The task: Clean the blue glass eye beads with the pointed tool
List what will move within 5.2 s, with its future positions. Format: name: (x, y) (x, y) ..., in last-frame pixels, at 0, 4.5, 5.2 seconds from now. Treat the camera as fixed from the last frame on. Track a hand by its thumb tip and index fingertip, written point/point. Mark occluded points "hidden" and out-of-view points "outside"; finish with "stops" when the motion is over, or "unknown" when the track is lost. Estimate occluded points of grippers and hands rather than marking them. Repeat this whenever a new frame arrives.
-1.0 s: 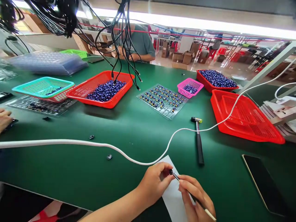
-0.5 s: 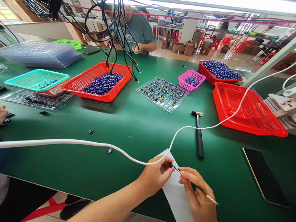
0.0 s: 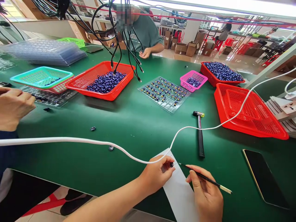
left hand: (172, 169)/(174, 164) (108, 106)/(109, 105) (111, 109)/(113, 107)
right hand: (193, 173)/(190, 168) (176, 71)/(177, 73) (132, 99)/(134, 95)

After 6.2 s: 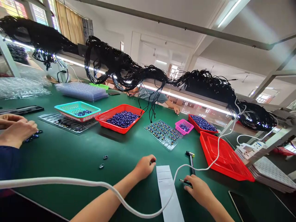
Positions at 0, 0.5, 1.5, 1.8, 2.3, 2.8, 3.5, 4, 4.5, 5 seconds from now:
black pointed tweezers with pale end: (186, 182) (180, 149) (181, 138) (174, 136) (154, 134) (137, 137) (198, 214) (197, 205) (200, 205) (226, 212)
left hand: (154, 162)/(156, 160) (158, 162)/(159, 162) (158, 160)/(158, 159) (155, 155)/(155, 155) (151, 156)/(154, 154) (151, 158)/(154, 156) (173, 186)/(175, 185) (182, 199)/(185, 198) (182, 198)/(183, 200) (187, 191)/(191, 197)
right hand: (187, 184)/(185, 182) (177, 149)/(179, 152) (177, 139)/(179, 139) (170, 137)/(172, 137) (150, 135)/(152, 135) (136, 137)/(137, 136) (194, 214)/(192, 216) (194, 203)/(190, 199) (197, 201)/(193, 202) (227, 205)/(217, 207)

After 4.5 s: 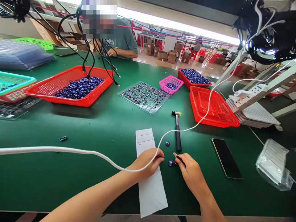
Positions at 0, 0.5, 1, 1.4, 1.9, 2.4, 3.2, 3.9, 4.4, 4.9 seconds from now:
black pointed tweezers with pale end: (180, 160) (205, 164) (201, 162) (201, 170) (200, 171) (196, 172) (195, 178) (207, 168) (190, 166) (185, 163)
dark blue hollow bead shell: hidden hidden hidden hidden hidden hidden hidden (165, 152) (164, 160) (165, 162)
left hand: (161, 159)/(163, 159) (167, 153)/(171, 155) (174, 167)/(176, 161) (176, 168)/(173, 162) (175, 167)/(174, 163) (176, 167)/(174, 163) (175, 166)/(174, 164) (167, 161)/(174, 152) (166, 161)/(170, 159) (170, 164)/(174, 160)
right hand: (178, 158)/(175, 158) (207, 158)/(197, 161) (199, 161)/(196, 159) (192, 168)/(190, 165) (191, 167)/(189, 166) (186, 170)/(183, 165) (185, 175)/(182, 165) (200, 165)/(196, 165) (184, 164)/(182, 162) (181, 164)/(179, 161)

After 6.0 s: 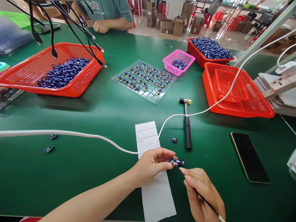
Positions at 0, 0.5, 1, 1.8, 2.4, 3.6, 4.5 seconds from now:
black pointed tweezers with pale end: (201, 195) (199, 196) (202, 199) (202, 201) (210, 192) (207, 195) (205, 191)
dark blue hollow bead shell: (171, 161) (171, 161) (172, 161) (171, 161) (172, 165) (172, 167) (172, 168)
left hand: (176, 167)/(176, 156) (176, 168)/(176, 157) (176, 168)/(176, 157) (176, 167)/(175, 157) (175, 167)/(177, 161) (171, 168)/(180, 163) (173, 167)/(180, 162)

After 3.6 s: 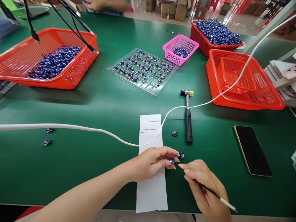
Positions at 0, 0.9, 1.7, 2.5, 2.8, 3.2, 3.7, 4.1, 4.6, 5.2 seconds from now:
black pointed tweezers with pale end: (207, 189) (205, 186) (205, 184) (205, 179) (208, 180) (206, 182) (206, 183) (206, 181) (205, 180) (207, 184)
right hand: (190, 179)/(185, 176) (189, 178)/(184, 174) (187, 178)/(185, 172) (188, 173)/(184, 169) (189, 173)/(187, 169) (188, 174)/(185, 170) (187, 174)/(185, 169) (187, 173)/(185, 168) (187, 173)/(185, 168) (188, 175)/(186, 170)

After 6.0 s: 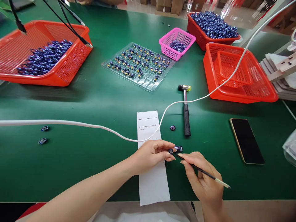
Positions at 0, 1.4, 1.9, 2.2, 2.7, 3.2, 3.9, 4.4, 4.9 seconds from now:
black pointed tweezers with pale end: (203, 171) (208, 164) (219, 163) (221, 164) (220, 164) (227, 168) (218, 161) stops
left hand: (175, 155)/(176, 148) (58, 128)/(62, 126) (129, 137)/(134, 131) (178, 153)/(181, 151) (177, 151)/(178, 149) (174, 148)/(175, 148) (166, 152)/(174, 152) (167, 152)/(169, 149) (172, 153)/(177, 154)
right hand: (186, 165)/(184, 159) (194, 160)/(191, 152) (205, 157)/(204, 151) (208, 157)/(206, 151) (208, 158)/(206, 153) (214, 161)/(209, 156) (206, 157)/(204, 152) stops

